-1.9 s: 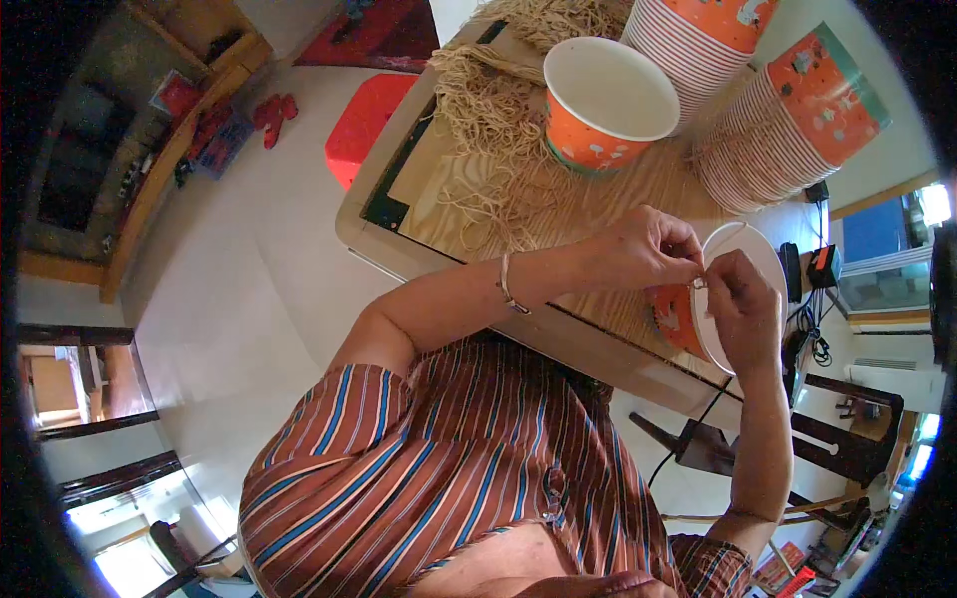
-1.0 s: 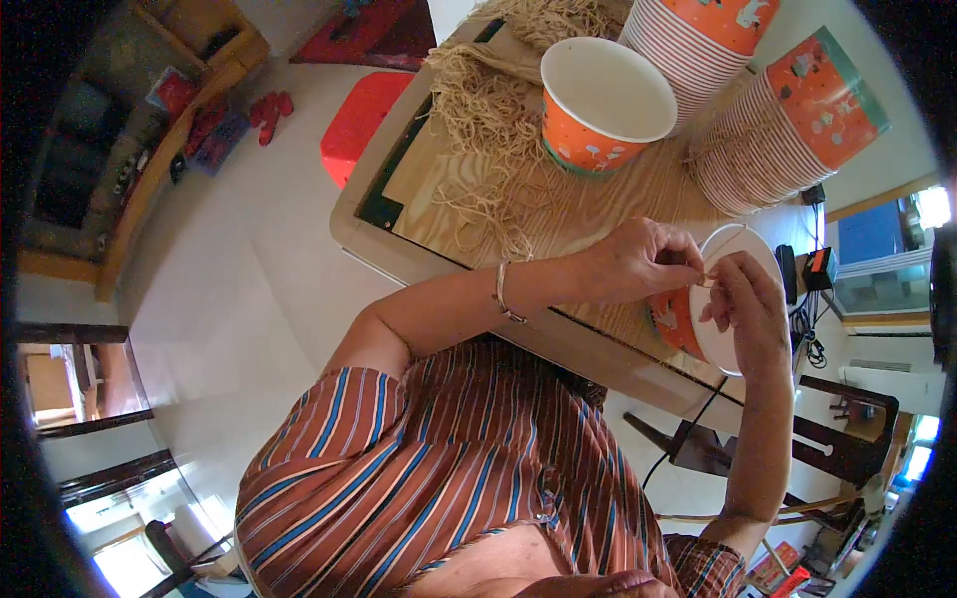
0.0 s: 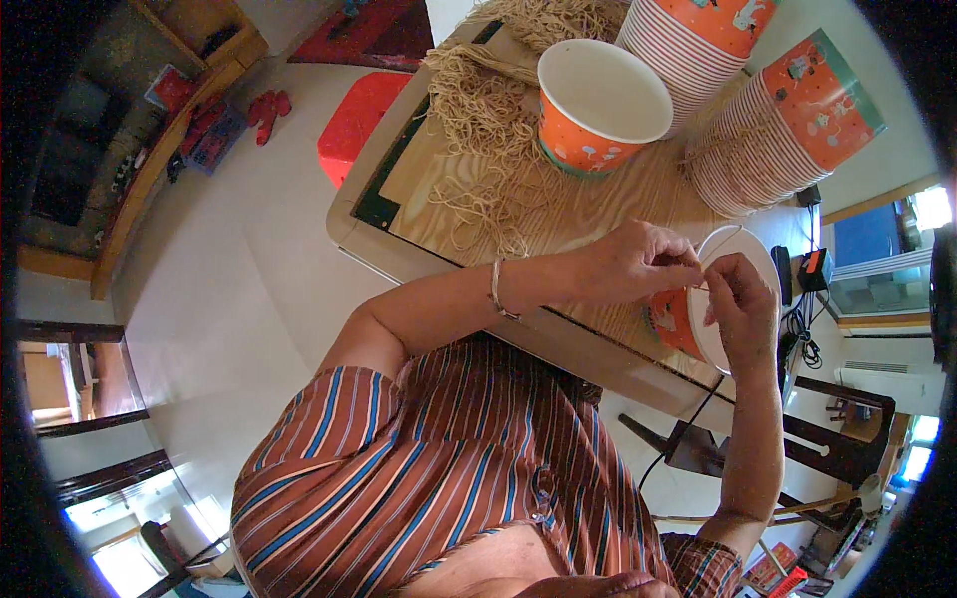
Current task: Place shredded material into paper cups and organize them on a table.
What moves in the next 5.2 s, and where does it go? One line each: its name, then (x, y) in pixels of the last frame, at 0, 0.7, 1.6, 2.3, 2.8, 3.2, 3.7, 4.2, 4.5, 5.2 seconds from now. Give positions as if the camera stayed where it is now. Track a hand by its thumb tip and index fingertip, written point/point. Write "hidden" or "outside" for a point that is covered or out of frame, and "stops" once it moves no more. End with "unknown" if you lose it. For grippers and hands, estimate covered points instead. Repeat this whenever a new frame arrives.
left hand: (693, 279)/(689, 279) (693, 282)/(695, 279) (690, 285)/(693, 276) (692, 289)/(695, 281) (691, 286)/(692, 279) (687, 283)/(689, 277) (675, 282)/(672, 280) (679, 295)/(677, 276) stops
right hand: (712, 273)/(709, 278) (721, 275)/(714, 273) (715, 277)/(709, 288) (704, 289)/(705, 281) (711, 285)/(712, 294) (706, 293)/(712, 299) (710, 283)/(714, 290) (699, 279)/(699, 285) (698, 283)/(699, 289) (705, 279)/(708, 294)

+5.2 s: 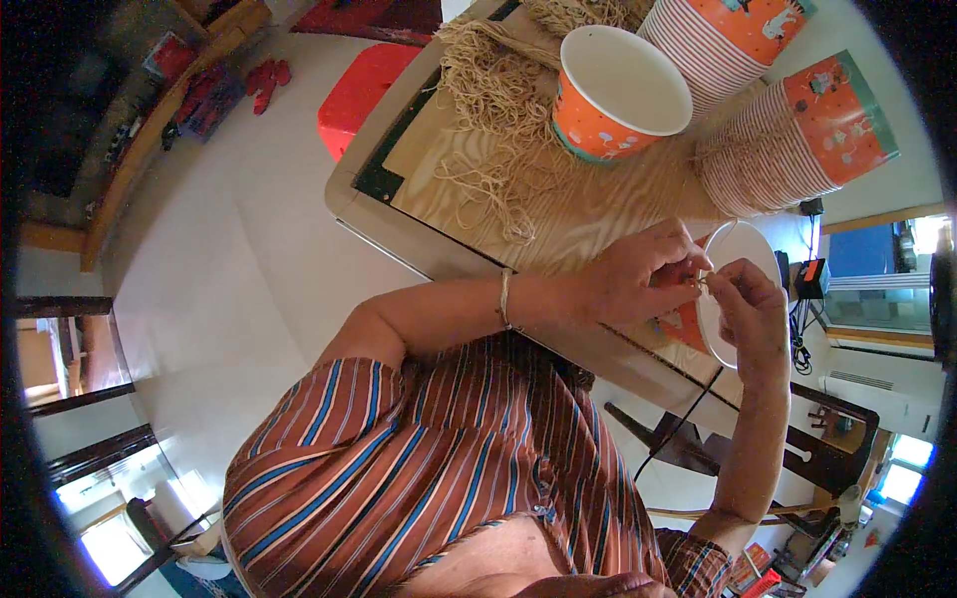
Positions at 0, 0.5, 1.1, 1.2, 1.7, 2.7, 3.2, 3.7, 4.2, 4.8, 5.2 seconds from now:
orange paper cup with white inside: (713, 299) (717, 303) (728, 273) (714, 263) (718, 271) stops
piece of tan twine: (701, 278) (716, 296) (749, 310) (745, 306) (734, 295) (707, 268) (706, 247) (703, 240) (703, 225) (707, 243) (704, 242)
left hand: (693, 288)/(694, 270) (696, 296)/(698, 287) (678, 328)/(691, 326) (689, 350)/(699, 345) (700, 307)/(735, 281) (696, 269)/(692, 259) (677, 224)/(681, 215) (700, 243)/(698, 232) (683, 216)/(679, 206) (714, 234)/(690, 239) (703, 229)/(682, 237)
right hand: (713, 277)/(714, 292) (731, 292)/(739, 271) (780, 294)/(784, 281) (788, 287)/(789, 275) (818, 279)/(813, 269) (703, 293)/(704, 257) (735, 286)/(730, 280) (696, 245)/(704, 220) (711, 256)/(711, 263) (703, 260)/(706, 270) (705, 257)/(707, 260)

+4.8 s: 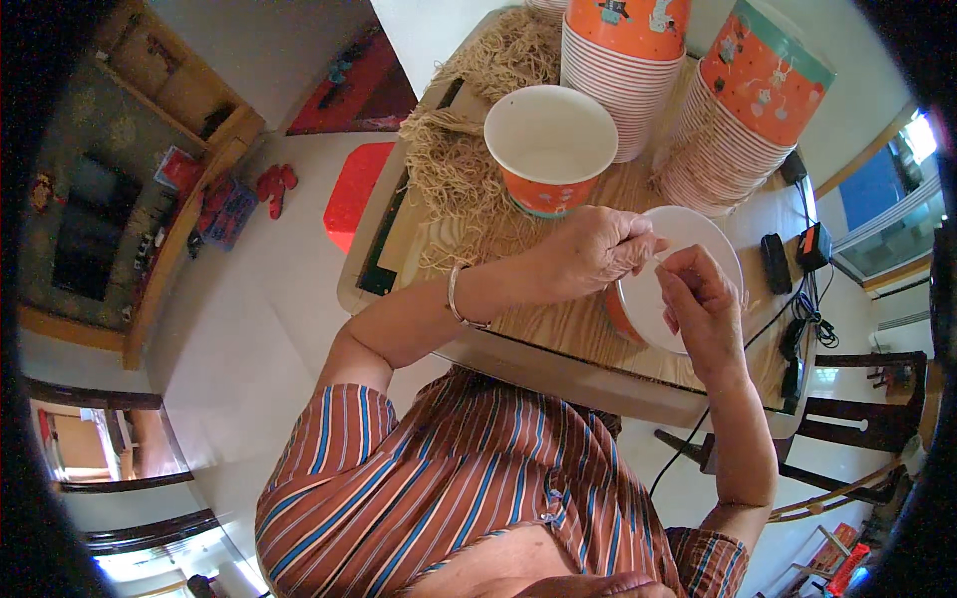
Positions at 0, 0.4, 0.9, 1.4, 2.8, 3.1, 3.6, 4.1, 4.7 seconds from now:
orange paper cup with white inside: (671, 283) (671, 283) (671, 283) (671, 283) (671, 283) (697, 283) stops
left hand: (659, 248)/(645, 258) (652, 246)/(638, 259) (643, 248)/(638, 249) (642, 250)/(637, 247) (615, 270)/(633, 252) (616, 280)/(638, 257) (622, 280)/(641, 231) (624, 276)/(647, 232) (622, 271)/(642, 238)
right hand: (663, 274)/(669, 282) (666, 270)/(669, 272) (667, 258)/(660, 272) (658, 262)/(663, 262) (665, 257)/(662, 264) (665, 264)/(664, 270) (662, 260)/(663, 264) (662, 259)/(664, 267) (657, 253)/(656, 263)

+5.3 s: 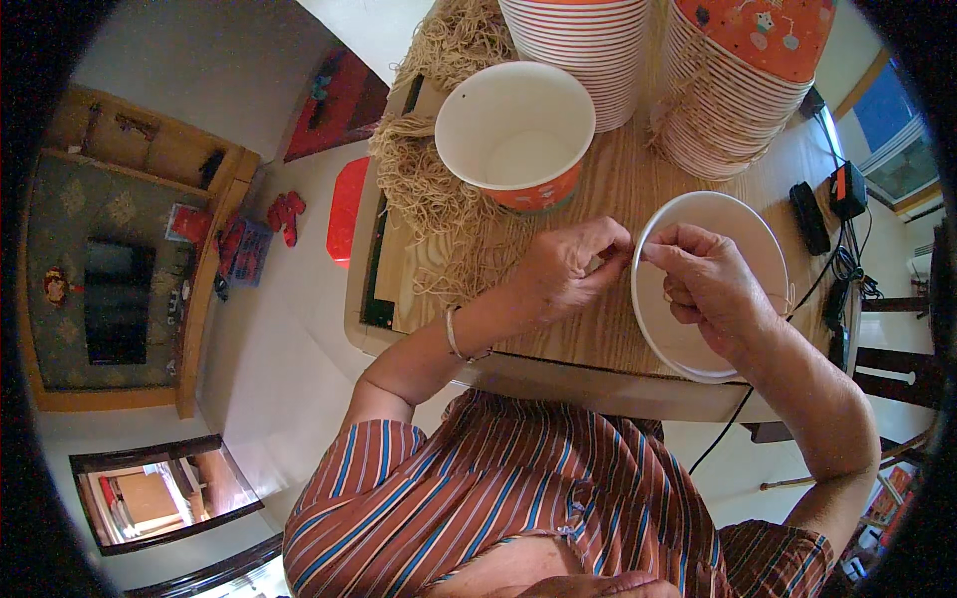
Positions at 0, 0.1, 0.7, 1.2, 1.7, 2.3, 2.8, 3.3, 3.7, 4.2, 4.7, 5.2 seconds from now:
piece of tan twine: (639, 248) (637, 249) (637, 261) (641, 260) (651, 265) (653, 275) (655, 263) (658, 270) (652, 263) (651, 260) (645, 264) (643, 264)
left hand: (616, 264)/(628, 250) (612, 262)/(624, 248) (626, 275)/(625, 258) (599, 252)/(604, 243) (632, 251)/(634, 235) (649, 273)/(637, 268) (646, 272)/(638, 268) (643, 271)/(635, 268) (640, 269)/(631, 263) (618, 264)/(629, 240) (618, 271)/(630, 246) (623, 271)/(629, 248)
right hand: (651, 246)/(652, 261) (651, 249)/(652, 261) (647, 257)/(648, 267) (659, 263)/(662, 270) (671, 271)/(672, 279) (659, 279)/(665, 285) (667, 268)/(665, 276) (664, 279)/(671, 285) (670, 265)/(670, 268) (664, 263)/(672, 265) (664, 268)/(667, 273) (660, 265)/(662, 272)

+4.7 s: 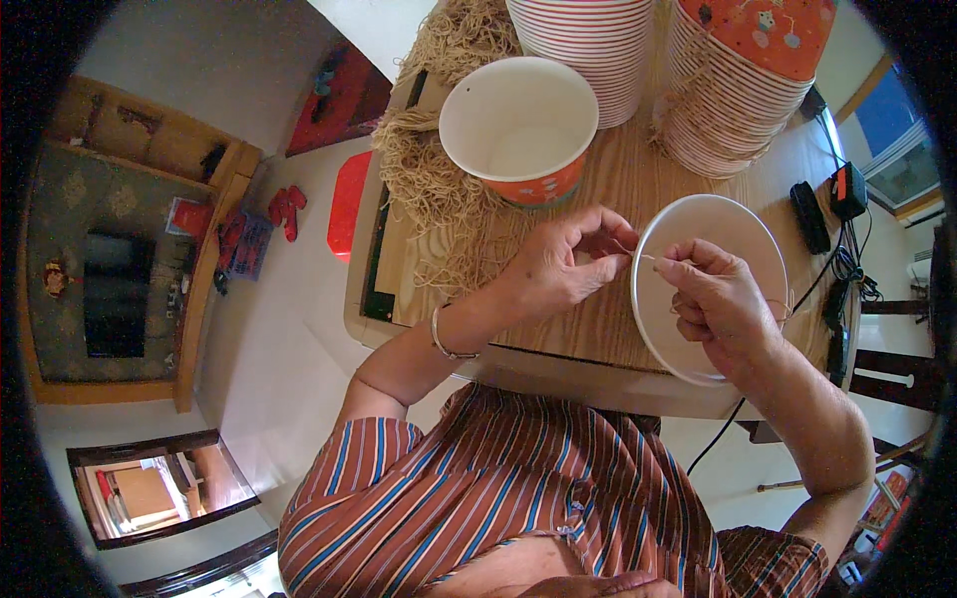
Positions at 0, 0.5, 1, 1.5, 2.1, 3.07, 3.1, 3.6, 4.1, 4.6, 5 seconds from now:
orange paper cup with white inside: (709, 290) (708, 290) (710, 290) (711, 289) (693, 298) (680, 282) (680, 282) (673, 276) (688, 302) (685, 313) (681, 318)
piece of tan twine: (648, 257) (645, 257) (641, 257) (640, 255) (656, 266) (673, 253) (673, 253) (643, 271) (680, 314) (662, 313) (649, 301)
left hand: (620, 263)/(632, 239) (625, 264)/(631, 241) (624, 265)/(633, 248) (623, 260)/(628, 252) (637, 259)/(640, 242) (675, 266)/(681, 253) (676, 266)/(681, 254) (637, 272)/(632, 258) (642, 339)/(650, 324) (641, 338)/(637, 324) (646, 344)/(641, 331)
right hand: (666, 261)/(669, 266) (662, 258)/(664, 266) (656, 257)/(658, 264) (651, 257)/(655, 264) (644, 296)/(642, 302) (654, 294)/(651, 269) (654, 294)/(650, 269) (656, 269)/(682, 292) (659, 265)/(668, 296) (657, 271)/(659, 303) (650, 275)/(656, 303)

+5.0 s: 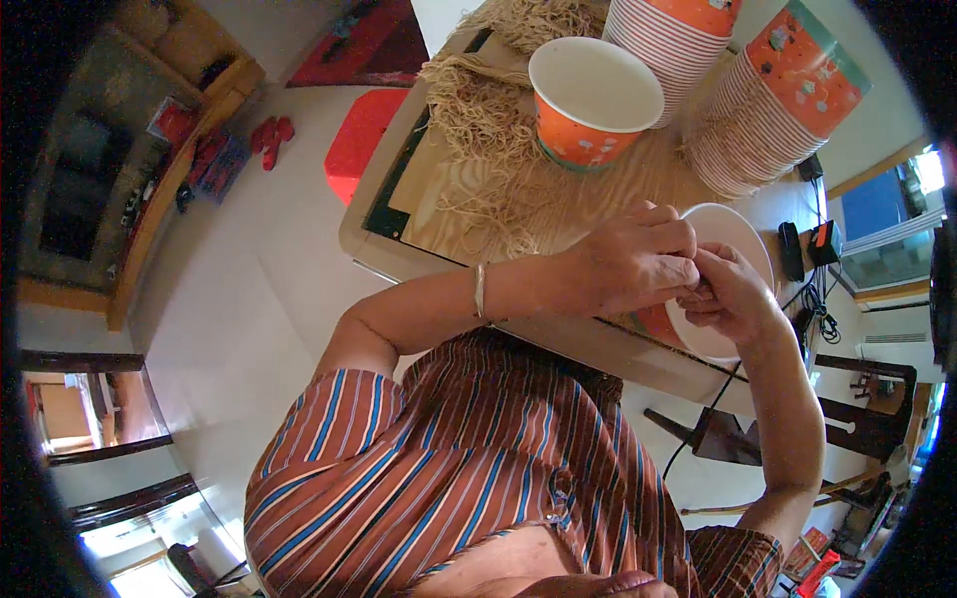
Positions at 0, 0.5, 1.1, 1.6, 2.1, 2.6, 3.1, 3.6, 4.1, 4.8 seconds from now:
piece of tan twine: (687, 262) (674, 247) (669, 248) (669, 249) (672, 252) (670, 254) (674, 247) stops
left hand: (682, 297)/(684, 281) (662, 262)/(659, 252) (664, 248)/(660, 242) (663, 257)/(665, 242) (664, 265)/(665, 250) (656, 253)/(665, 250) (662, 242)/(675, 247) (664, 252)/(669, 245) (668, 247)/(675, 248) (672, 251)/(672, 248)
right hand: (684, 245)/(685, 269) (671, 252)/(668, 266) (677, 260)/(680, 252) (679, 259)/(683, 251) (683, 254)/(688, 253) (674, 256)/(677, 260) (679, 264)/(681, 251) (685, 262)/(679, 250) (677, 259)/(677, 239) (687, 256)/(683, 244)

